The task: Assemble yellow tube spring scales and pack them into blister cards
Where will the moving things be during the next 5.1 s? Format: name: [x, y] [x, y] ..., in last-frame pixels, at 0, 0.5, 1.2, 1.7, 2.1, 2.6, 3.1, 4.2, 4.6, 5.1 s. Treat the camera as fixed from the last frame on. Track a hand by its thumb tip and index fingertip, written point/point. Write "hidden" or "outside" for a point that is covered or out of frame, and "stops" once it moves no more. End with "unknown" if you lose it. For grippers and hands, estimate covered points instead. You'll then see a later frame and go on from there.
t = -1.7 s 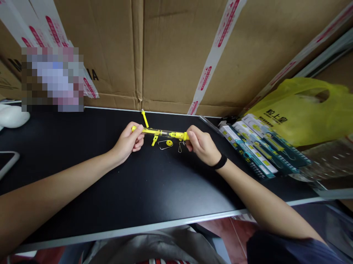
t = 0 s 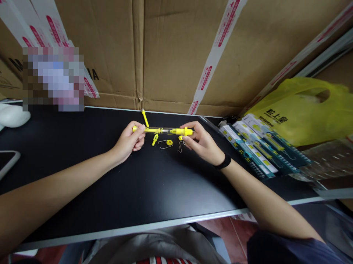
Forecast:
left hand: [148, 127]/[142, 131] [148, 127]/[142, 132] [148, 127]/[142, 132] [149, 127]/[143, 132] [150, 129]/[144, 132] [149, 129]/[143, 132] [149, 127]/[144, 131] [139, 123]/[149, 122] [139, 126]/[147, 123] [139, 128]/[147, 125]
right hand: [183, 138]/[182, 130] [184, 136]/[182, 126] [183, 138]/[183, 127] [184, 140]/[188, 131] [185, 139]/[189, 133] [184, 141]/[189, 136] [184, 140]/[186, 133] [186, 134]/[184, 127] stops

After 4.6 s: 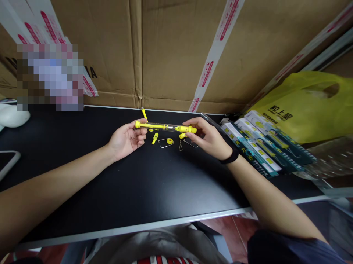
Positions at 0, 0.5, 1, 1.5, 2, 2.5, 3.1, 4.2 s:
left hand: [138, 124]/[146, 121] [138, 127]/[146, 123] [138, 127]/[146, 123] [137, 126]/[145, 123] [137, 126]/[144, 123] [138, 126]/[145, 123] [138, 126]/[145, 123] [144, 123]/[143, 130]
right hand: [185, 134]/[184, 126] [187, 135]/[185, 125] [187, 138]/[193, 129] [186, 136]/[189, 127] [187, 137]/[187, 128] [185, 139]/[185, 130] [187, 138]/[193, 130] [188, 135]/[189, 131]

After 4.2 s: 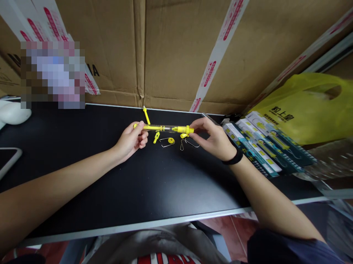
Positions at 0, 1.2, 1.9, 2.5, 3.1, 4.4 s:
yellow and clear tube spring scale: [164, 128] [164, 131] [165, 131] [169, 129] [179, 149] [166, 143]
left hand: [146, 122]/[145, 128] [145, 123]/[144, 128] [148, 123]/[146, 128] [151, 123]/[149, 130] [174, 172]/[175, 159] [184, 147]/[191, 132]
right hand: [190, 135]/[191, 131] [185, 140]/[190, 135] [184, 140]/[191, 133] [188, 136]/[196, 128] [195, 132]/[191, 123] [189, 141]/[188, 133]

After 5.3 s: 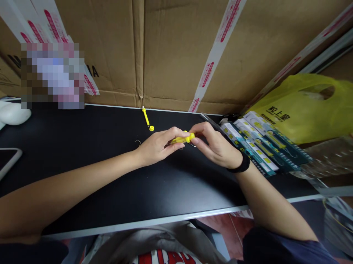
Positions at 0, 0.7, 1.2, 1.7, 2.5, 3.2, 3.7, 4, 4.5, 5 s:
left hand: [184, 146]/[189, 137] [182, 145]/[188, 132] [184, 147]/[190, 128] [184, 146]/[190, 132] [185, 148]/[191, 141] [183, 149]/[189, 140] [184, 149]/[190, 141] [183, 150]/[190, 142] [183, 149]/[189, 141] [182, 152]/[190, 143]
right hand: [192, 141]/[190, 137] [192, 138]/[189, 131] [192, 139]/[192, 133] [191, 138]/[193, 133] [190, 138]/[196, 142] [191, 145]/[193, 145] [190, 144]/[193, 143] [188, 143]/[196, 150] [192, 144]/[194, 145] [185, 144]/[198, 151]

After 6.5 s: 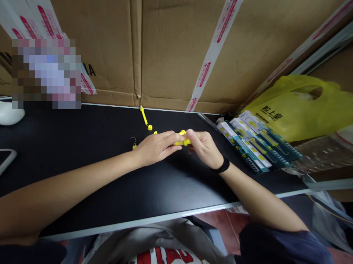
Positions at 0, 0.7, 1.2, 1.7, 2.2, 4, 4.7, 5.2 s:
yellow and clear tube spring scale: [162, 145] [158, 142] [154, 140] [162, 148] [163, 150] [169, 157] [145, 155] [144, 159]
left hand: [180, 147]/[184, 141] [174, 141]/[178, 131] [171, 125]/[168, 129] [181, 137]/[178, 137] [181, 140]/[177, 141] unknown
right hand: [186, 133]/[188, 147] [191, 120]/[192, 141] [190, 139]/[190, 139] [189, 128]/[183, 128] [184, 134]/[183, 133] [183, 130]/[180, 138] [191, 142]/[192, 138] [188, 148]/[188, 148]

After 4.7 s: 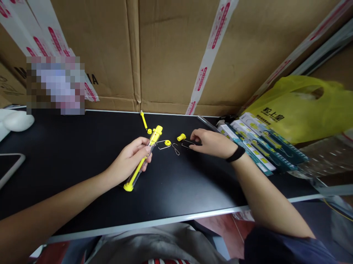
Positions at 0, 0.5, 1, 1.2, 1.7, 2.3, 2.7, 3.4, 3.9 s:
yellow and clear tube spring scale: [143, 158] [143, 162] [143, 171] [143, 174] [142, 183] [141, 184] [145, 173] [151, 160] [151, 161]
metal wire hanging loop: [189, 144] [189, 150] [166, 159] [167, 160] [165, 162] [167, 155] [168, 150] [169, 138] [175, 134]
left hand: [151, 147]/[152, 150] [153, 156]/[154, 154] [159, 161]/[160, 155] [161, 161]/[161, 158] [164, 165]/[161, 165] [166, 162]/[159, 166] [167, 149]/[161, 156] [167, 138]/[162, 144] [170, 142]/[163, 147]
right hand: [190, 145]/[191, 141] [187, 151]/[188, 151] [166, 157]/[170, 159] [167, 156]/[169, 157] [166, 158]/[164, 158] [165, 159]/[164, 163] [169, 152]/[167, 145] [171, 134]/[176, 144] [172, 140]/[174, 141]

